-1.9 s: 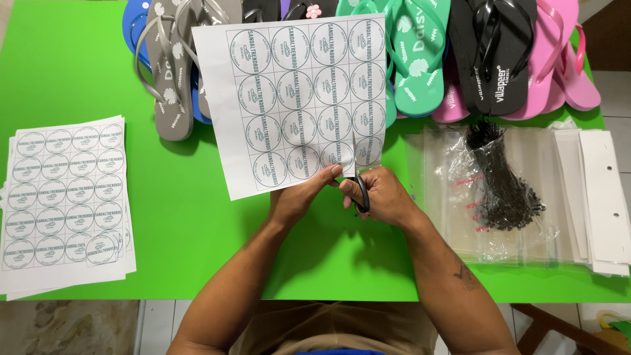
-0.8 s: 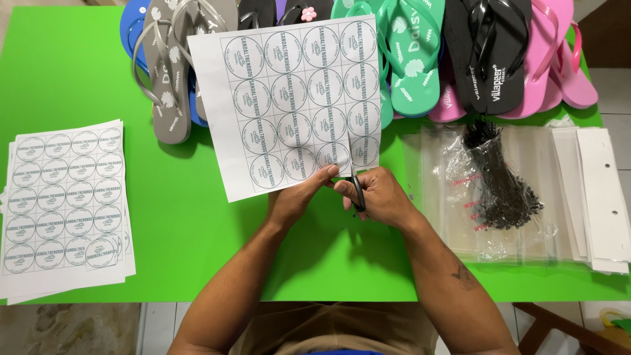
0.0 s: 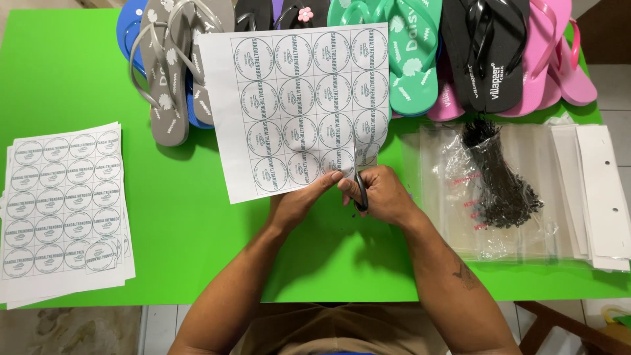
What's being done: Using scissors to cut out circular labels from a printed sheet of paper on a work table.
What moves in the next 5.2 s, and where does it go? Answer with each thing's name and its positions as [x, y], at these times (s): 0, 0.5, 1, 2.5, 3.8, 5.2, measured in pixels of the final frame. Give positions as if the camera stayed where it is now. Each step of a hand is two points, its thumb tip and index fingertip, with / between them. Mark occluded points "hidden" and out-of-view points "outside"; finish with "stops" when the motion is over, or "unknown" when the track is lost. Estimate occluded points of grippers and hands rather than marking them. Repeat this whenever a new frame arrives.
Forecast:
printed sheet of circular labels: [300, 109] [300, 110] [300, 111] [308, 113] [308, 111] [317, 117]
black-handled scissors: [358, 179] [359, 179] [357, 178] [365, 177] [362, 175] [369, 173]
left hand: [348, 171]/[338, 168] [350, 173]/[332, 162] [344, 174]/[329, 163] [346, 170]/[338, 167] [359, 172]/[346, 160] [356, 176]/[351, 164]
right hand: [335, 180]/[346, 204] [335, 179]/[346, 204] [335, 178]/[345, 203] [341, 172]/[351, 200] [338, 173]/[349, 200] [347, 168]/[356, 197]

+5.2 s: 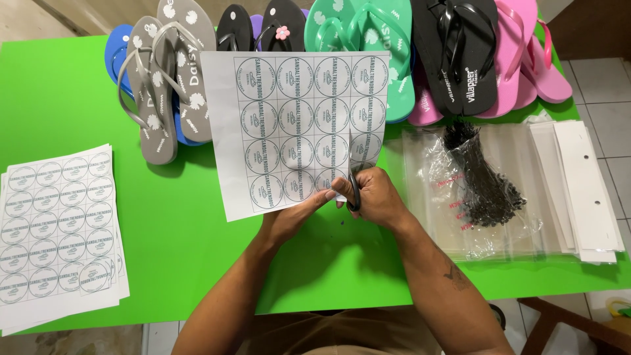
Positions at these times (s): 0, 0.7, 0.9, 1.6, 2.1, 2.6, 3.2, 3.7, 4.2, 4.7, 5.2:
printed sheet of circular labels: [297, 131] [297, 132] [298, 131] [302, 132] [303, 131] [302, 131] [302, 132] [311, 134] stops
left hand: [338, 186]/[335, 174] [332, 191]/[328, 181] [331, 190]/[327, 180] [334, 173]/[331, 163] [328, 175]/[330, 167] [328, 174]/[331, 167] [331, 171]/[331, 162] [337, 176]/[337, 176] stops
right hand: [331, 178]/[343, 206] [331, 178]/[342, 204] [331, 176]/[342, 203] [333, 172]/[353, 201] [332, 172]/[353, 201] [332, 171]/[353, 199] [331, 173]/[352, 200] [338, 168]/[355, 198] stops

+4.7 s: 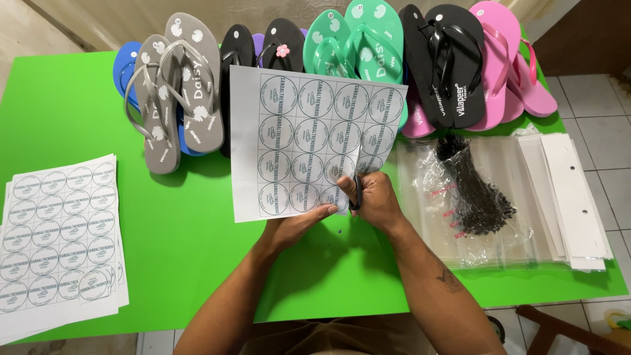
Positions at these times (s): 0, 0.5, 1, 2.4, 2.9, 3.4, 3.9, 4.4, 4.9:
printed sheet of circular labels: [310, 145] [309, 145] [313, 146] [313, 147] [317, 148] [317, 148] [317, 148] [320, 149] [323, 147]
black-handled scissors: [357, 181] [356, 182] [360, 179] [361, 179] [366, 177] [367, 176] [366, 176] [370, 174] [371, 174]
left hand: [336, 186]/[336, 182] [337, 186]/[336, 182] [340, 187]/[339, 183] [340, 185]/[343, 181] [340, 185]/[345, 180] [343, 187]/[344, 180] [342, 199]/[342, 191] [343, 196]/[344, 193] [354, 229]/[345, 224]
right hand: [336, 176]/[353, 207] [336, 176]/[353, 207] [338, 174]/[355, 204] [340, 173]/[357, 204] [343, 171]/[360, 202] [344, 170]/[360, 201] [343, 170]/[359, 201] [347, 168]/[364, 200] [349, 168]/[366, 197]

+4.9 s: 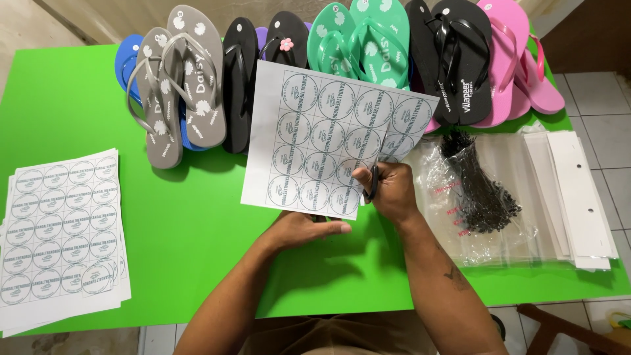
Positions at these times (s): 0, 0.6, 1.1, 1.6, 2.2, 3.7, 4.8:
printed sheet of circular labels: [327, 143] [320, 160] [311, 176] [284, 195] [290, 194] [288, 204] [290, 207]
black-handled scissors: [376, 171] [355, 195] [353, 207] [337, 200] stops
left hand: [358, 225]/[348, 221] [279, 173]/[257, 158] [267, 169]/[242, 123] [182, 154]/[158, 127] [310, 152]/[304, 150] [303, 151]/[306, 152] [306, 154]/[308, 156]
right hand: [353, 164]/[370, 193] [327, 197]/[363, 199] [313, 214]/[354, 209] [317, 213]/[346, 215] [316, 210]/[343, 219] [315, 205]/[341, 227] [315, 205]/[340, 227]

